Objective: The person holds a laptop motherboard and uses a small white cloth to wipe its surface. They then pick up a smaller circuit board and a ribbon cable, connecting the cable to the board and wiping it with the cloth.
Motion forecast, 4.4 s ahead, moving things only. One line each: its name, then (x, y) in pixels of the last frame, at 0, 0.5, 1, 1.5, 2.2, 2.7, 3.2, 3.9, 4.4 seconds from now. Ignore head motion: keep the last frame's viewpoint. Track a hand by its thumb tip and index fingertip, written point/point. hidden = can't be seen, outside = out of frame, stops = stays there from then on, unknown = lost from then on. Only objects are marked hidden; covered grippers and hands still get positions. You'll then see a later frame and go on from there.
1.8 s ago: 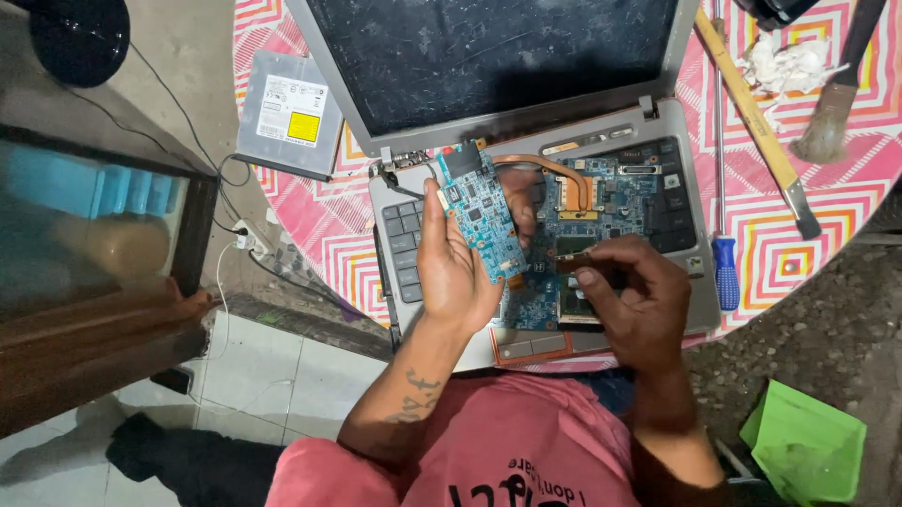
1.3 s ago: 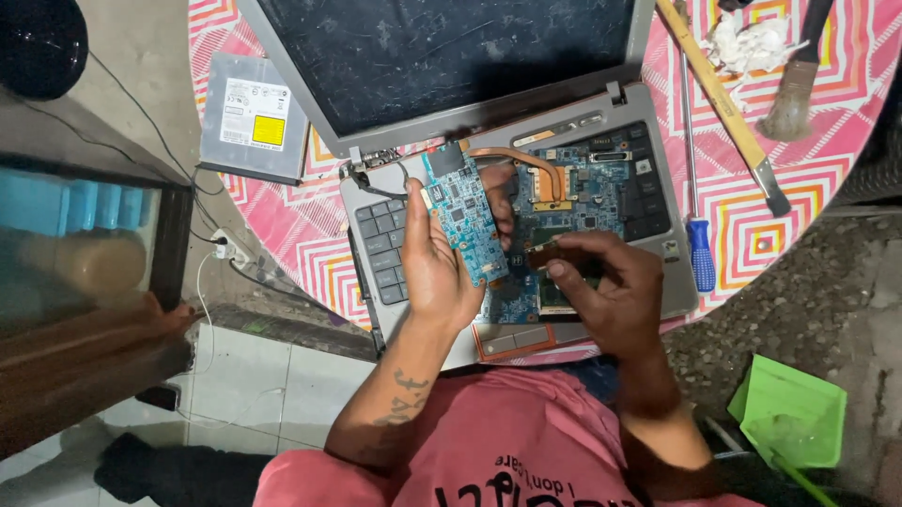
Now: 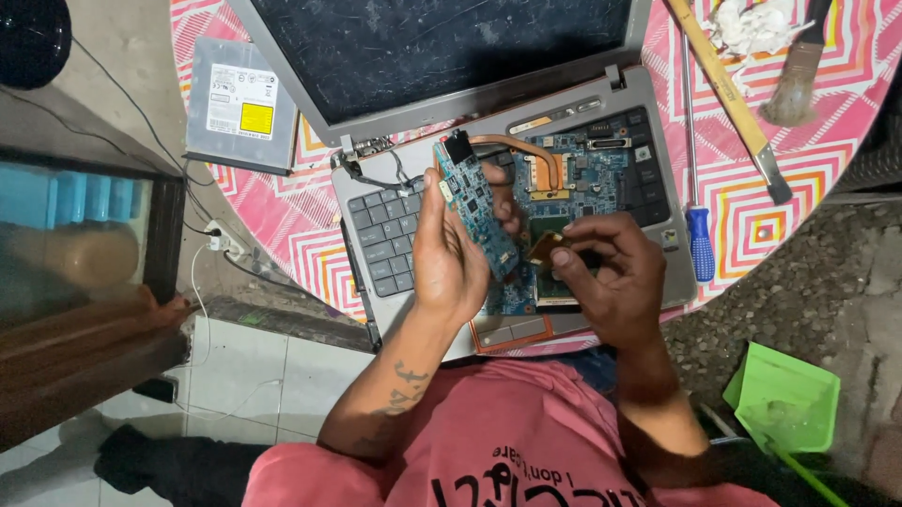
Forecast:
small blue circuit board: (476, 206) (468, 192) (456, 194) (460, 195) (438, 212) hidden hidden outside outside
small amber ribbon cable connector: (545, 246) (549, 246) (549, 245) (550, 247) (551, 239) (549, 228) (624, 75) outside outside
left hand: (426, 173)/(502, 172) (453, 188)/(465, 176) (479, 192)/(477, 158) (479, 194)/(486, 172) (384, 173)/(462, 138) unknown
right hand: (565, 249)/(574, 233) (573, 246)/(579, 227) (569, 247)/(571, 229) (565, 251)/(571, 238) (565, 247)/(569, 240) (552, 255)/(570, 237) (604, 150)/(697, 77) outside outside

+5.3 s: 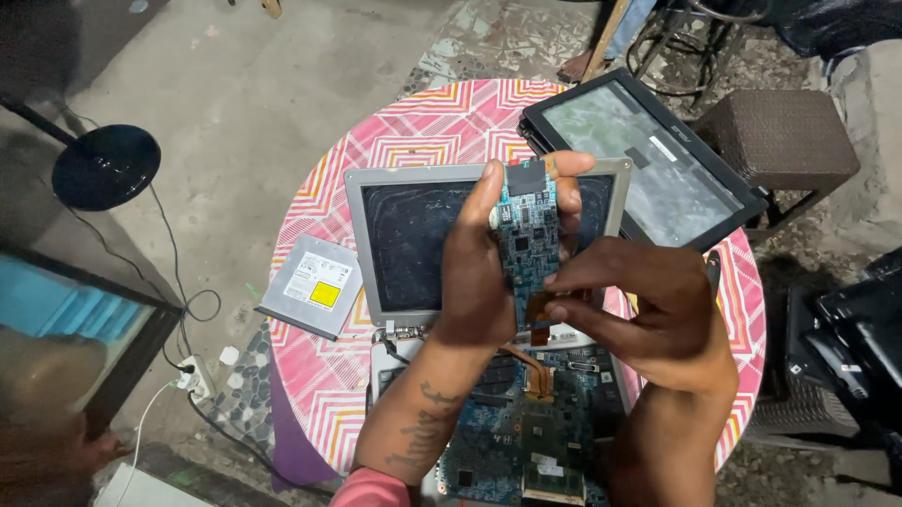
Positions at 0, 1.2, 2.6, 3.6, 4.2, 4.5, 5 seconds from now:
small blue circuit board: (530, 239) (507, 237) (496, 230) (493, 228) stops
small amber ribbon cable connector: (540, 306) (531, 286) (516, 260) (513, 259) (502, 257) stops
left hand: (494, 162)/(581, 158) (463, 161)/(511, 144) (436, 159)/(476, 164) (431, 160)/(469, 158) (417, 161)/(460, 157) (423, 161)/(464, 158) (425, 161)/(467, 159)
right hand: (548, 305)/(553, 290) (537, 312)/(530, 279) (540, 279)/(531, 266) (539, 277)/(529, 273) (529, 267)/(521, 268) stops

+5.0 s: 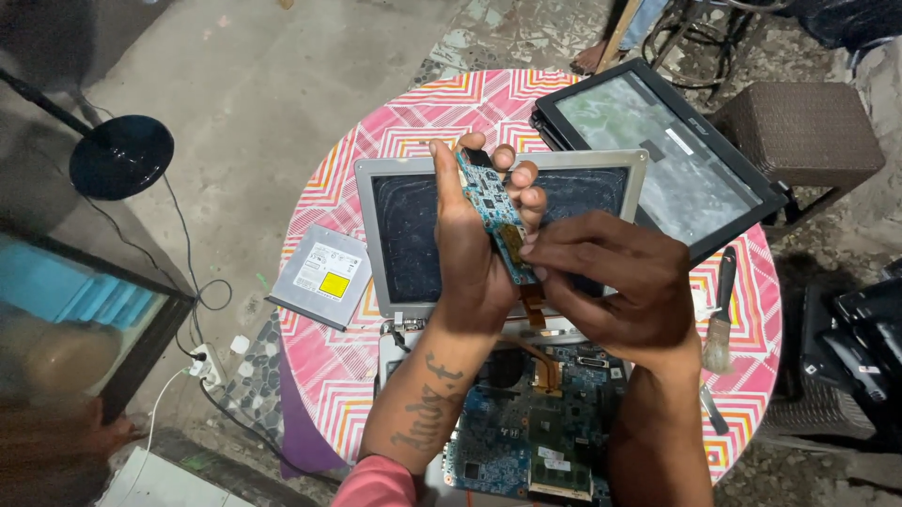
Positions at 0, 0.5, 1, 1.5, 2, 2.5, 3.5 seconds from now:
small blue circuit board: (495, 214) (494, 214) (493, 218) (489, 220) (513, 232) (512, 234) (531, 394)
small amber ribbon cable connector: (513, 244) (512, 245) (511, 254) (506, 260) (527, 285) (524, 285) hidden
left hand: (434, 147)/(476, 145) (433, 147)/(476, 142) (437, 146)/(473, 146) (439, 143)/(475, 138) (488, 174)/(522, 143) (486, 174)/(524, 144) (548, 398)/(552, 369)
right hand: (542, 259)/(528, 257) (541, 266)/(526, 258) (531, 276)/(528, 272) (531, 287)/(526, 282) (550, 278)/(566, 255) (558, 268)/(557, 256) (824, 322)/(816, 293)

